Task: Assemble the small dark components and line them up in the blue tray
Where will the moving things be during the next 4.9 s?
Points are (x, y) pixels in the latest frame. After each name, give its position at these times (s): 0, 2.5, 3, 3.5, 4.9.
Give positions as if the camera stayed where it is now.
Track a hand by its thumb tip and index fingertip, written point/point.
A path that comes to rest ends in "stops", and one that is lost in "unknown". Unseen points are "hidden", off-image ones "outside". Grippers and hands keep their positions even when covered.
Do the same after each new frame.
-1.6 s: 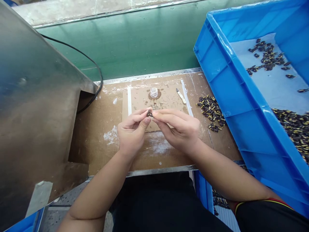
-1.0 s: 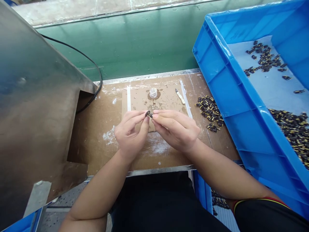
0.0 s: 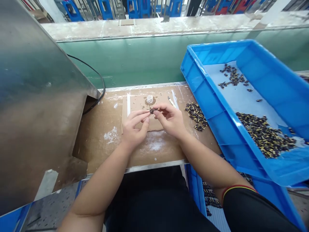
assembled black and yellow component: (152, 111) hidden hidden (257, 231) (178, 196)
right hand: (156, 113)/(154, 109) (213, 213)/(209, 207) (204, 215)/(201, 212) (238, 214)/(240, 215) (181, 196)/(181, 195)

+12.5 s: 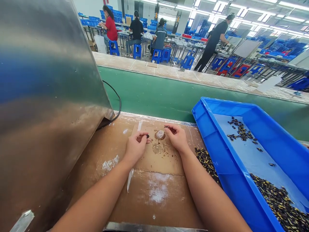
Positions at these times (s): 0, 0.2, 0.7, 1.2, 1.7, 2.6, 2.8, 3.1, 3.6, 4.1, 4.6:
small black and yellow part: (166, 127) (166, 127) (168, 127) (164, 128) (160, 131) (165, 141) (167, 147) (170, 148) (172, 150) (173, 153) (170, 152)
small dark oval shell: (147, 136) (147, 136) (148, 137) (148, 137) (147, 138) (154, 140) (158, 144) (164, 147) (159, 146) (161, 149) (160, 149)
left hand: (148, 136)/(148, 135) (149, 137)/(149, 134) (149, 139)/(151, 135) (149, 138)/(151, 135) (148, 138)/(151, 135) (155, 140)/(153, 140) (160, 145)/(157, 144) (164, 152)/(163, 149) (160, 149)/(156, 147) (162, 151)/(157, 150) (162, 150)/(158, 150)
right hand: (165, 129)/(164, 127) (167, 129)/(165, 127) (168, 127)/(167, 128) (165, 129)/(162, 128) (162, 131)/(159, 130) (167, 139)/(166, 139) (168, 146)/(168, 145) (172, 148)/(170, 146) (173, 153)/(171, 147) (174, 155)/(169, 151) (172, 155)/(169, 151)

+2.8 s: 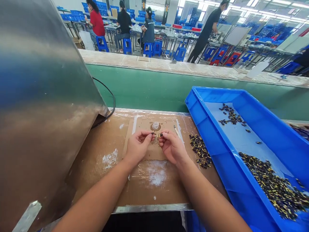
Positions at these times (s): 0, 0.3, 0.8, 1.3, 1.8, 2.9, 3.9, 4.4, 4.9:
small dark oval shell: (153, 133) (158, 135) (153, 134) (154, 137) (154, 136) (156, 137) (160, 137) (160, 136) (158, 137)
left hand: (154, 134)/(152, 134) (159, 139)/(158, 138) (153, 136)/(150, 136) (155, 138)/(151, 138) (155, 137)/(152, 138) (157, 139)/(154, 136) (160, 141)/(161, 136) (161, 141)/(162, 136) (156, 142)/(158, 137)
right hand: (162, 134)/(162, 133) (165, 135)/(164, 134) (166, 138)/(164, 134) (167, 140)/(163, 138) (165, 140)/(162, 138) (162, 142)/(160, 138) (165, 141)/(162, 139) (166, 140)/(163, 138) (161, 144)/(161, 142)

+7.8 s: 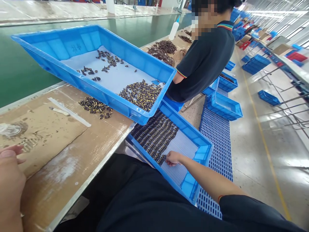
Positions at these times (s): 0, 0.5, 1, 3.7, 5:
small black and yellow part: hidden hidden hidden (23, 121) outside
right hand: (167, 160)/(167, 163) (166, 160)/(166, 162) (166, 156)/(169, 158) (23, 123)/(22, 123) outside

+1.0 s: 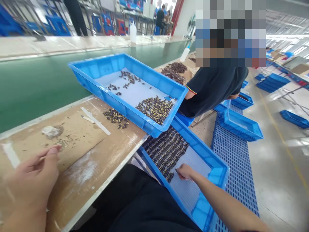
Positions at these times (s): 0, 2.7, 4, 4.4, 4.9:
small black and yellow part: hidden (62, 124) (41, 131) stops
left hand: (55, 153)/(53, 147) outside (26, 152)/(29, 146) (26, 153)/(29, 146) (28, 151)/(28, 146)
right hand: (175, 172)/(179, 176) (61, 126)/(60, 125) (43, 130)/(39, 131) (42, 131)/(38, 134) (41, 129)/(38, 132)

